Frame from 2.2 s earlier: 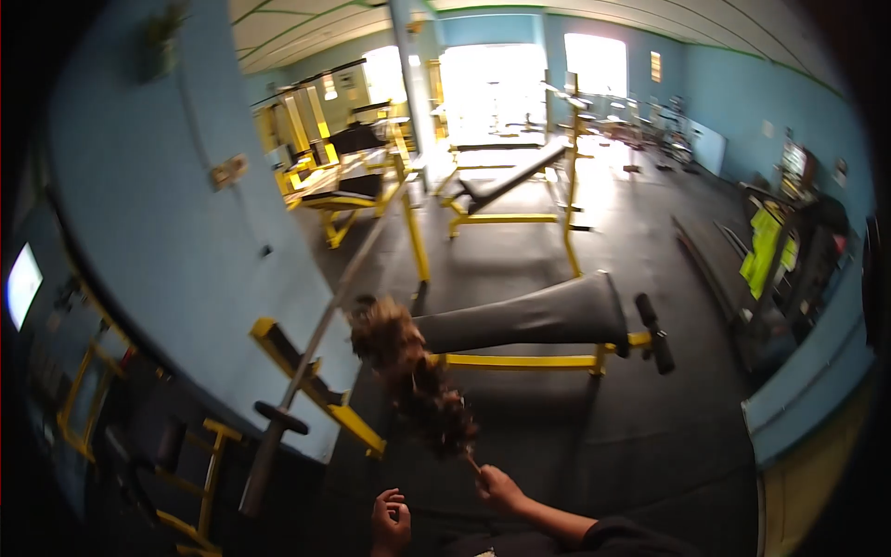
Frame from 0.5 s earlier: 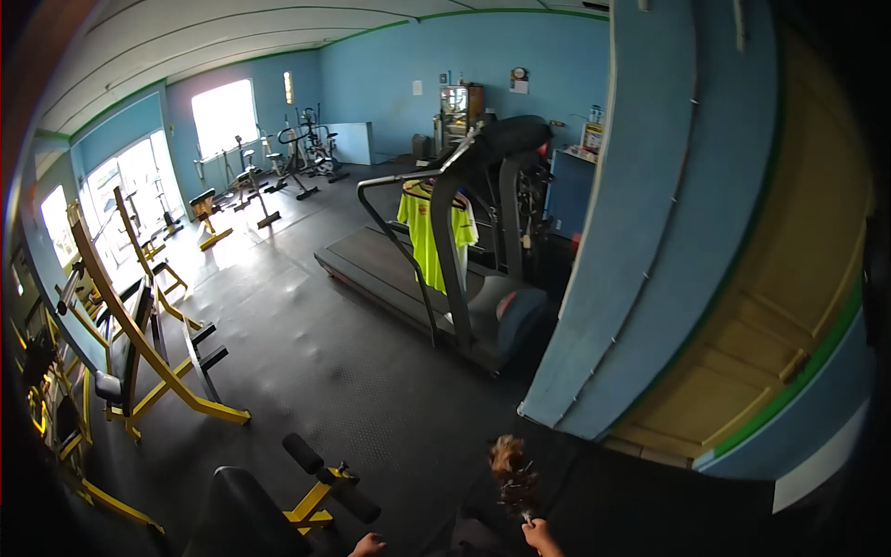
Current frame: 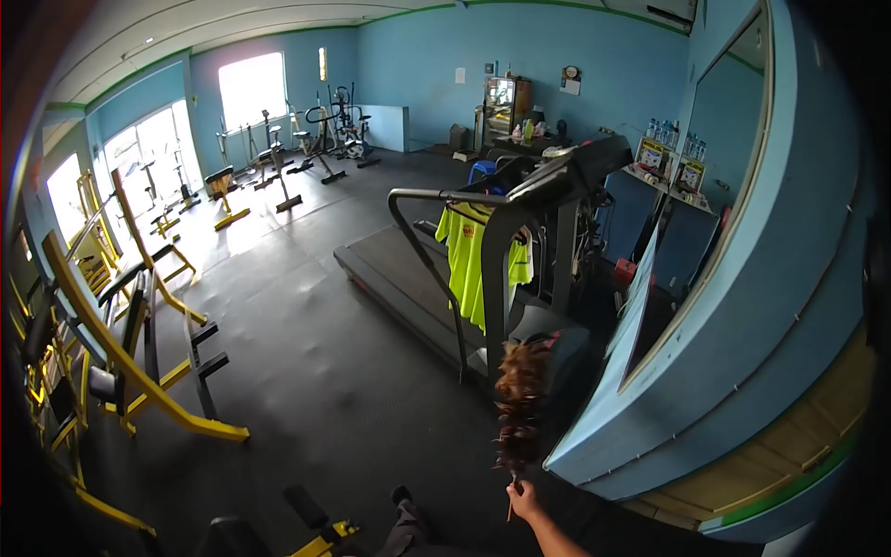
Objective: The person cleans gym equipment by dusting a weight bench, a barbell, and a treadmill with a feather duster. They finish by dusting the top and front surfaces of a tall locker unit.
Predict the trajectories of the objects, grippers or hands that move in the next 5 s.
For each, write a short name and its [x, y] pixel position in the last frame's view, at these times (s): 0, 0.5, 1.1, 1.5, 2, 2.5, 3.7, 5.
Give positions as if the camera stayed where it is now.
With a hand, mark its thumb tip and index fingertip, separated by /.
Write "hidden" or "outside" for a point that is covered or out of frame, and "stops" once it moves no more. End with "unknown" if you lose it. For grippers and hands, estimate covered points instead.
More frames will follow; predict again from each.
brown feather duster: [519, 418] [448, 332] [421, 188] [505, 146] [522, 151] [556, 121] [582, 128] [558, 126]
left hand: [363, 553]/[356, 545] [333, 399]/[330, 395] [418, 246]/[420, 239] [461, 189]/[466, 185] [455, 190]/[463, 188] [453, 188]/[463, 186] stops
right hand: [508, 487]/[511, 488] [451, 398]/[456, 401] [443, 248]/[446, 241] [499, 185]/[505, 171] [511, 169]/[520, 158] [546, 149]/[552, 140] [589, 142]/[592, 141] [560, 135]/[565, 136]

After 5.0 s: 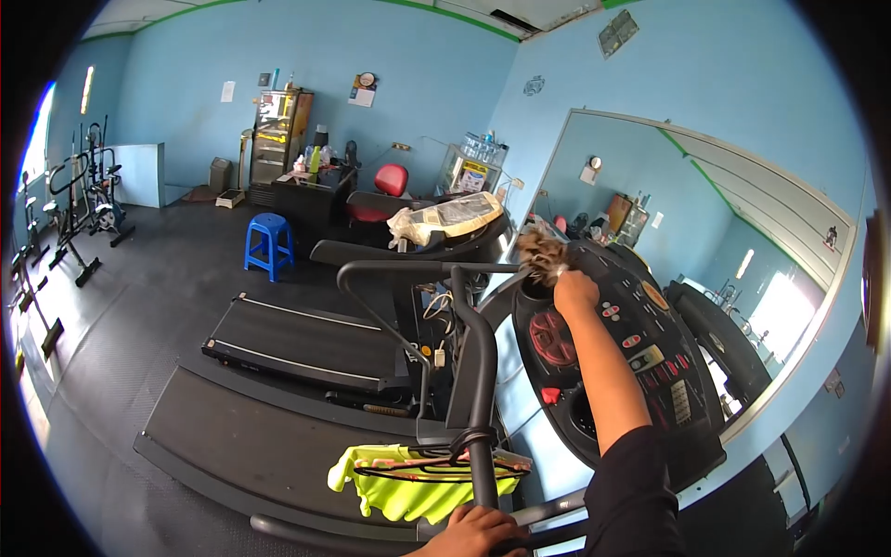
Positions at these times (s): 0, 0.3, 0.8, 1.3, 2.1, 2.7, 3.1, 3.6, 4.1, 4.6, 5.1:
brown feather duster: [546, 259] [520, 256] [531, 277] [623, 396] [622, 527] [609, 518] [538, 530] [533, 544] [643, 422] [590, 433] [607, 339]
left hand: outside/[521, 536] [513, 553]/[520, 532] [519, 553]/[523, 536] outside/[524, 540] outside/[530, 535] [592, 540]/[608, 508] [646, 513]/[671, 492] [651, 507]/[664, 486] [696, 475]/[708, 440] [699, 476]/[703, 443] [667, 489]/[672, 465]
right hand: [563, 286]/[561, 280] [540, 263]/[541, 257] [569, 312]/[569, 310] [654, 497]/[656, 475] outside outside outside outside [618, 516]/[614, 502] [581, 526]/[577, 517] [591, 408]/[583, 400]

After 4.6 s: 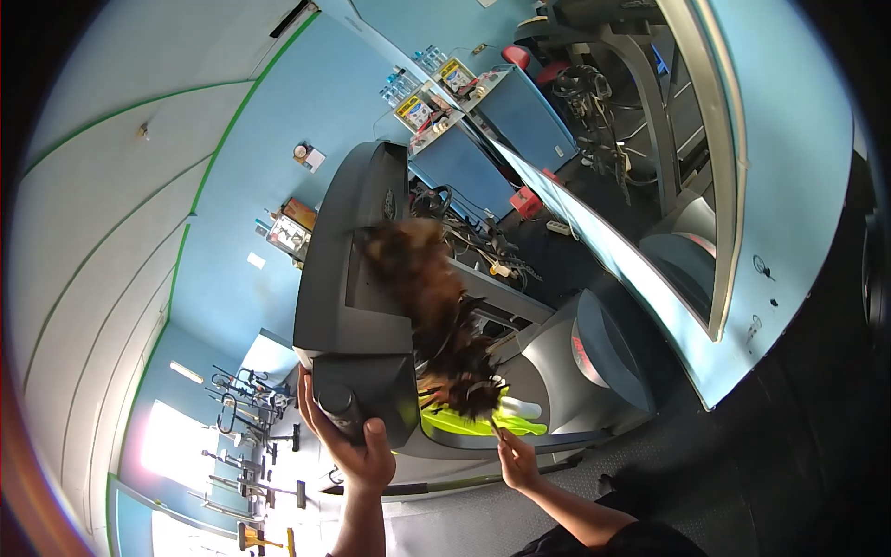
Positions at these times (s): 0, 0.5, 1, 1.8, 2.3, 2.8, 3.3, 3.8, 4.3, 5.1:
brown feather duster: [445, 331] [423, 210] [468, 266] [526, 340] [553, 327] [582, 299] [562, 386] [571, 400] [587, 396] [633, 393]
left hand: [374, 423]/[306, 380] [390, 431]/[325, 406] [471, 489]/[439, 483] [499, 459]/[500, 461] stops
right hand: [497, 445]/[493, 432] [450, 295]/[449, 287] [481, 303]/[481, 310] [562, 361]/[557, 352] [587, 344]/[580, 336] [601, 331]/[598, 322] [604, 393]/[595, 387] [617, 382]/[607, 385] [642, 379]/[630, 376] [640, 438]/[644, 428]

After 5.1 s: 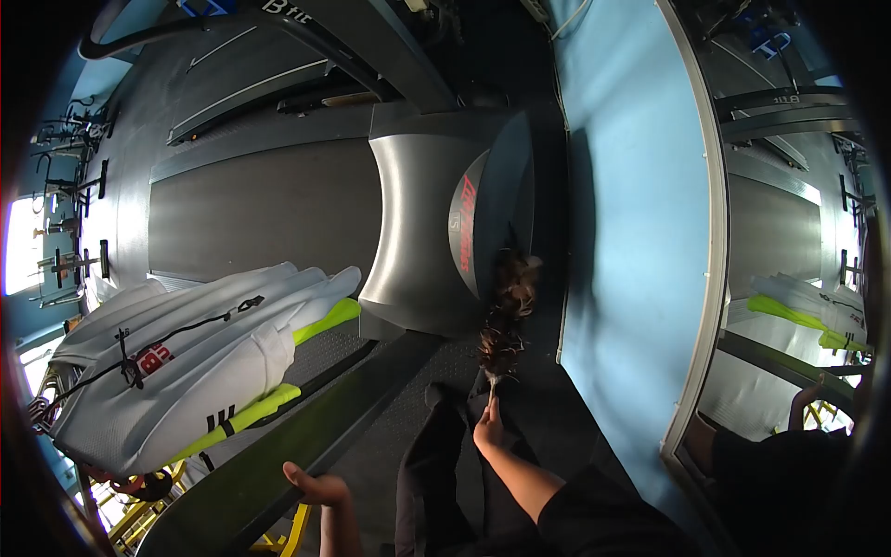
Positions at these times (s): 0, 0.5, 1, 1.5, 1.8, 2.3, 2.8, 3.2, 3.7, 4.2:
brown feather duster: [505, 323] [484, 244] [392, 341] [467, 352] [538, 415] [539, 284] [542, 278] [479, 404] [457, 460] outside
left hand: [282, 468]/[278, 450] [280, 476]/[273, 456] [272, 463]/[271, 443] [287, 454]/[251, 444] [285, 459]/[243, 450] [274, 458]/[243, 446] [287, 457]/[269, 454] [282, 447]/[254, 443] [309, 468]/[234, 478] outside/[289, 552]
right hand: [486, 400]/[496, 386] [479, 340]/[486, 322] [456, 320]/[446, 314] [542, 398]/[539, 386] [522, 472]/[528, 464] [511, 321]/[510, 320] [525, 323]/[522, 322] [482, 449]/[482, 444] [461, 506]/[460, 507] outside

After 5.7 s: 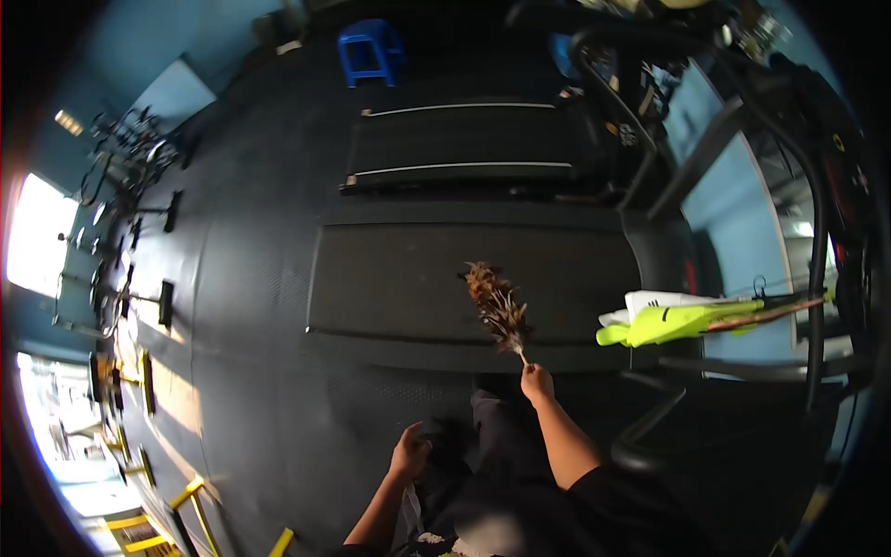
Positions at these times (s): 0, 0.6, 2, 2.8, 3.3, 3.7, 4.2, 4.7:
brown feather duster: [501, 315] [570, 325] [453, 239] [535, 237] [294, 276] [358, 225] [337, 298] [556, 281]
left hand: [430, 444]/[421, 425] [411, 352]/[408, 339] [413, 356]/[409, 344] [381, 325]/[376, 312] [355, 354]/[351, 346] [341, 346]/[338, 337] [341, 350]/[340, 341] [398, 341]/[398, 330]
right hand: [527, 368]/[528, 371] [550, 366]/[548, 371] [456, 293]/[460, 280] [512, 279]/[513, 276] [332, 304]/[326, 292] [364, 267]/[368, 257] [362, 336]/[363, 329] [531, 333]/[542, 326]

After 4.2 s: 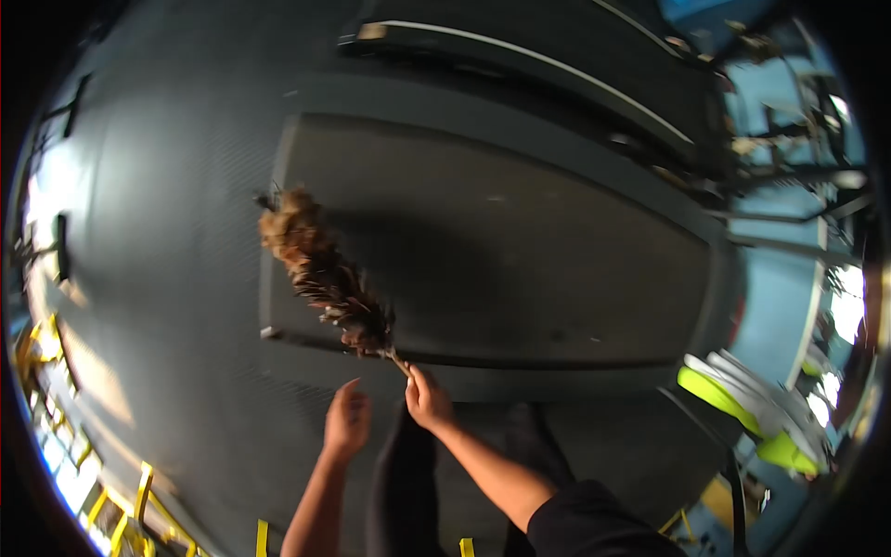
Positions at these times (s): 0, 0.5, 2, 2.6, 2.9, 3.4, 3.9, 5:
brown feather duster: [338, 288] [678, 310] [557, 322] [471, 209] [251, 332] [403, 384] [653, 407] [511, 378]
left hand: [366, 406]/[358, 384] [479, 390]/[476, 366] [495, 420]/[491, 398] [360, 439]/[341, 422] [361, 455]/[344, 440] [433, 425]/[427, 403] [546, 446]/[546, 426] [444, 477]/[435, 455]
right hand: [408, 381]/[409, 365] [639, 371]/[651, 364] [536, 406]/[541, 394] [451, 313]/[458, 289] [319, 369]/[317, 352] [473, 436]/[469, 416] [620, 440]/[613, 441] [475, 444]/[472, 446]

